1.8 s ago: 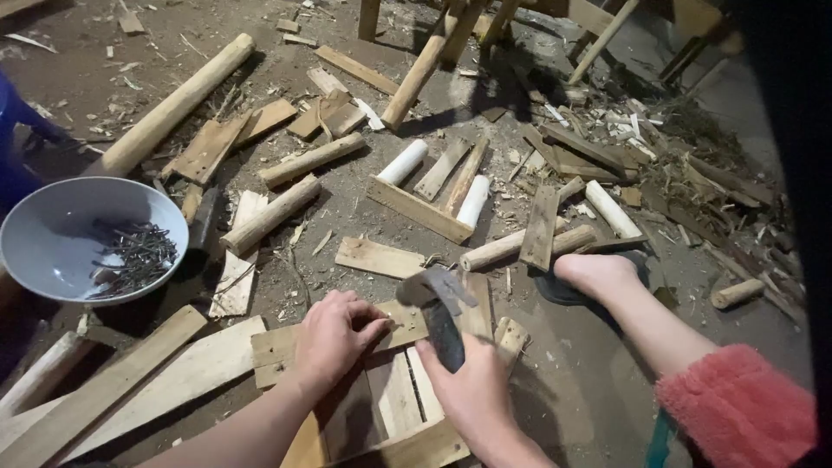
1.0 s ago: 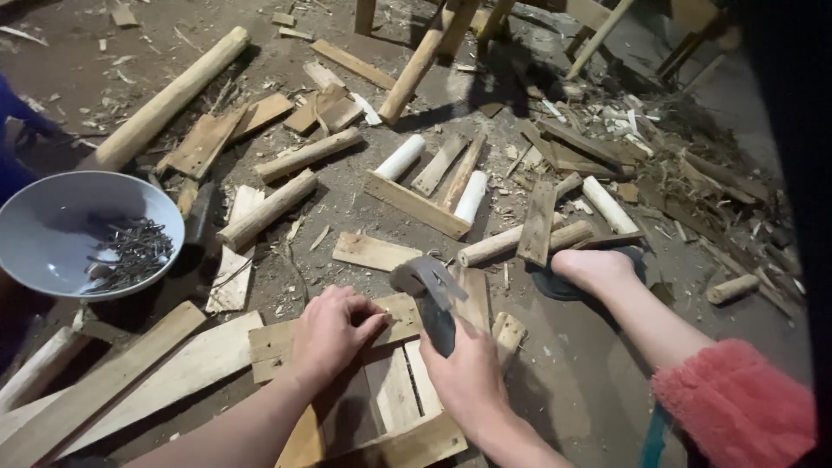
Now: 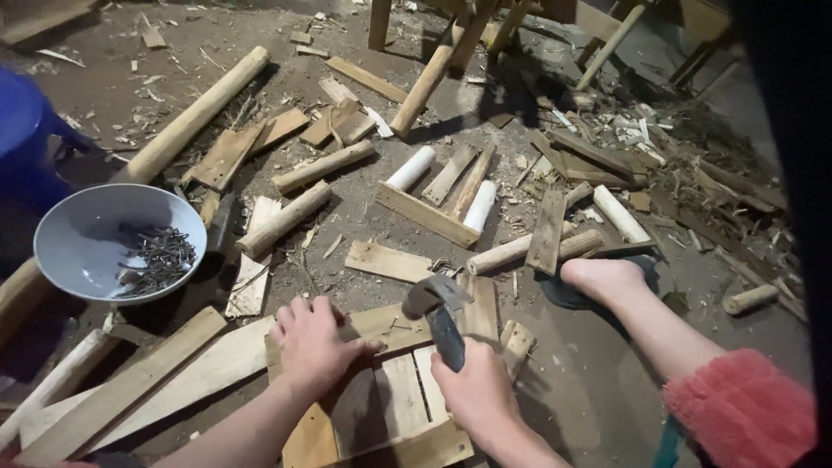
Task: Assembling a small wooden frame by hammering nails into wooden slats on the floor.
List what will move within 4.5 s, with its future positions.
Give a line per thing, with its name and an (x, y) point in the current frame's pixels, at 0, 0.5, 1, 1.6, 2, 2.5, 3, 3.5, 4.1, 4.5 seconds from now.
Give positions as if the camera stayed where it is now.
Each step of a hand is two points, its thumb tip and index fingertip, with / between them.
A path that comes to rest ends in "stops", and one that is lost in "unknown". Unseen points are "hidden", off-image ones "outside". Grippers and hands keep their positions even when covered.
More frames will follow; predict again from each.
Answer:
claw hammer: (442, 328) (444, 290) (456, 303) (435, 326) (441, 332) (425, 344) (443, 314) (443, 341) (451, 343) (450, 331)
left hand: (388, 346)/(334, 321) (385, 345)/(335, 324) (387, 343)/(335, 322) (386, 342)/(337, 322) (372, 357)/(345, 325) (376, 356)/(337, 328) (374, 329)/(360, 325) (396, 328)/(389, 324) (408, 328)/(402, 325) (402, 327)/(399, 324)
right hand: (439, 358)/(445, 378) (435, 322)/(438, 336) (442, 333)/(448, 348) (430, 369)/(426, 372) (439, 372)/(436, 380) (438, 360)/(437, 368) (447, 351)/(447, 362) (452, 381)/(456, 391) (459, 386)/(464, 392) (446, 363)/(450, 376)

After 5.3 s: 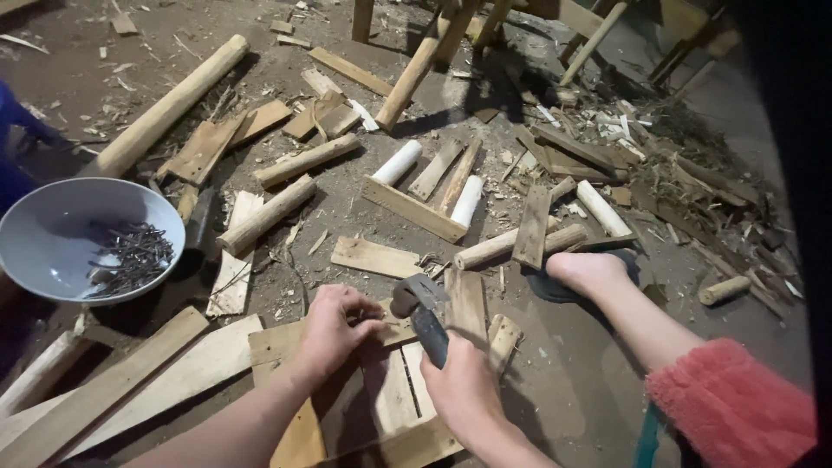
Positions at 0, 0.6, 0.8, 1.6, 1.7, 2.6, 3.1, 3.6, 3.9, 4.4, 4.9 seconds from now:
claw hammer: (428, 325) (435, 310) (424, 315) (417, 321) (429, 302) (462, 293) (467, 303) (437, 317) (456, 272) (488, 324) (447, 328)
thin metal nail: (389, 320) (388, 318) (388, 318) (388, 318) (388, 318) (388, 318) (388, 318) (388, 318) (388, 318) (391, 313) (405, 315)
left hand: (389, 330)/(379, 317) (376, 342)/(332, 324) (376, 342)/(334, 323) (374, 340)/(334, 325) (375, 340)/(335, 325) (372, 332)/(336, 321) (376, 333)/(338, 321) (375, 332)/(336, 323) (359, 331)/(333, 318) (390, 332)/(387, 304) (407, 316)/(394, 315)
right hand: (429, 359)/(434, 367) (428, 346)/(444, 318) (425, 348)/(426, 359) (421, 357)/(419, 368) (423, 331)/(425, 345) (446, 327)/(443, 342) (449, 334)/(454, 347) (430, 349)/(446, 342) (450, 304)/(450, 316) (478, 356)/(488, 369) (441, 359)/(447, 373)

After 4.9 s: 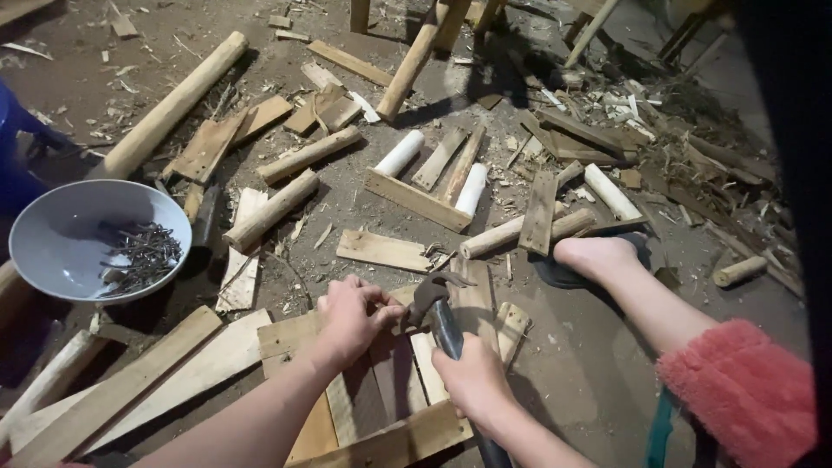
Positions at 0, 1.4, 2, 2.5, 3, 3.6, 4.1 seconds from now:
claw hammer: (443, 322) (441, 332) (444, 316) (434, 337) (437, 329) (432, 313) (429, 311)
thin metal nail: (402, 311) (385, 314) stops
left hand: (404, 312)/(391, 312) (348, 348)/(312, 315) (355, 341)/(326, 323) (354, 342)/(326, 319) (354, 340)/(325, 322) (357, 343)/(326, 320) (390, 326)/(383, 318)
right hand: (438, 354)/(445, 367) (438, 355)/(451, 365) (429, 313)/(433, 338) (419, 329)/(421, 356) (421, 324)/(422, 360) (429, 335)/(442, 354) (430, 339)/(447, 343)

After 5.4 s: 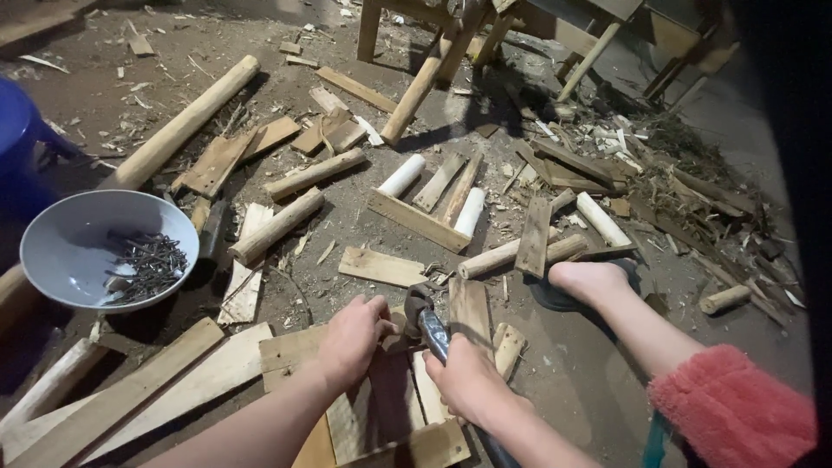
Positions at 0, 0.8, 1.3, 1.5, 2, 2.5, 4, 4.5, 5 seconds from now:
claw hammer: (432, 331) (434, 330) (437, 338) (436, 346) (440, 343) (435, 358) (445, 328) (444, 326) (444, 333)
left hand: (391, 329)/(383, 324) (390, 333)/(382, 335) (386, 334)/(379, 340) (389, 338)/(376, 340) (388, 335)/(383, 333) (334, 370)/(322, 350) (339, 363)/(335, 354) stops
right hand: (430, 358)/(443, 370) (435, 359)/(442, 370) (436, 374)/(443, 387) (436, 382)/(442, 395) (439, 378)/(447, 389) (435, 394)/(441, 400) (439, 357)/(441, 358) (435, 357)/(447, 350) (436, 362)/(439, 368)

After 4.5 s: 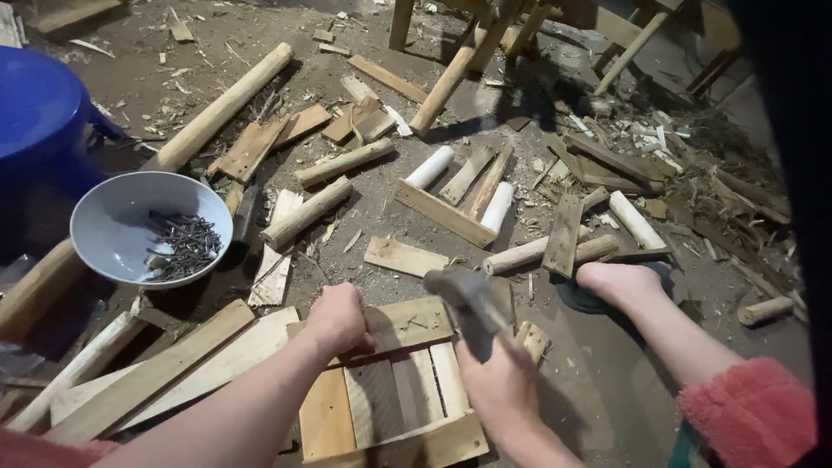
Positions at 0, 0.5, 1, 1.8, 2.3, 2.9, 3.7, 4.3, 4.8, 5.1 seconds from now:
claw hammer: (473, 316) (474, 323) (487, 317) (467, 322) (473, 317) (468, 316) (450, 330) (486, 292) (477, 321) (472, 358)
left hand: (369, 341)/(364, 338) (370, 347)/(361, 336) (373, 348)/(365, 337) (370, 342)/(365, 339) (369, 339)/(367, 337) (370, 344)/(364, 335) (369, 340)/(365, 337) (370, 324)/(370, 332) (371, 341)/(365, 336) (369, 344)/(362, 334)
right hand: (463, 345)/(475, 339) (465, 351)/(468, 357) (471, 349)/(473, 363) (451, 360)/(456, 377) (469, 349)/(466, 366) (464, 348)/(465, 358) (457, 358)/(458, 374) (475, 319)/(477, 317) (471, 344)/(483, 337) (472, 382)/(476, 396)

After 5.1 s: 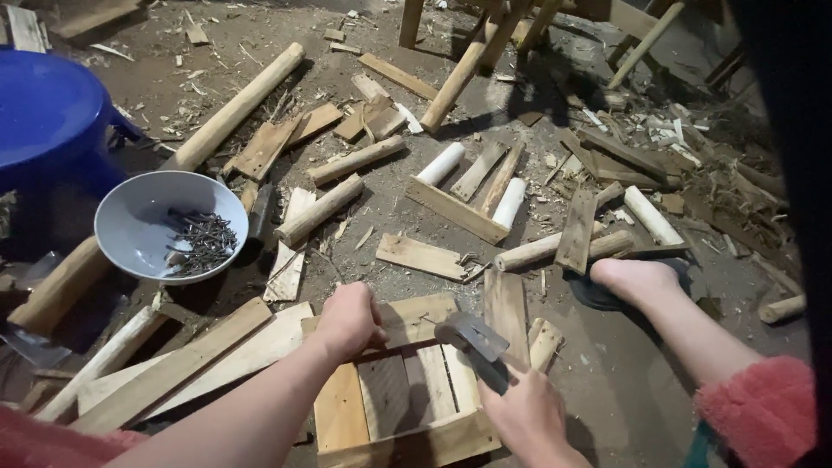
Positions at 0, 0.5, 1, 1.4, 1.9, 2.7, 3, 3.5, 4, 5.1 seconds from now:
claw hammer: (482, 356) (469, 342) (478, 332) (461, 333) (465, 325) (482, 311) (481, 288) (505, 297) (564, 327) (551, 325)
small slatted wooden frame: (402, 378) (402, 378) (402, 378) (402, 378) (402, 378) (402, 378) (402, 378) (402, 378) (416, 377) (421, 376)
left hand: (380, 342)/(373, 332) (375, 331)/(372, 330) (377, 325)/(379, 332) (379, 338)/(376, 337) (380, 337)/(376, 335) (381, 342)/(376, 338) (378, 329)/(381, 333) (381, 338)/(374, 332) (391, 338)/(383, 329) (439, 303)/(409, 312)
right hand: (483, 381)/(487, 394) (484, 376)/(481, 379) (491, 366)/(491, 376) (475, 367)/(471, 369) (480, 363)/(477, 362) (473, 339)/(494, 323) (473, 315)/(470, 321) (504, 320)/(503, 340) (568, 364)/(567, 366) (503, 361)/(500, 358)

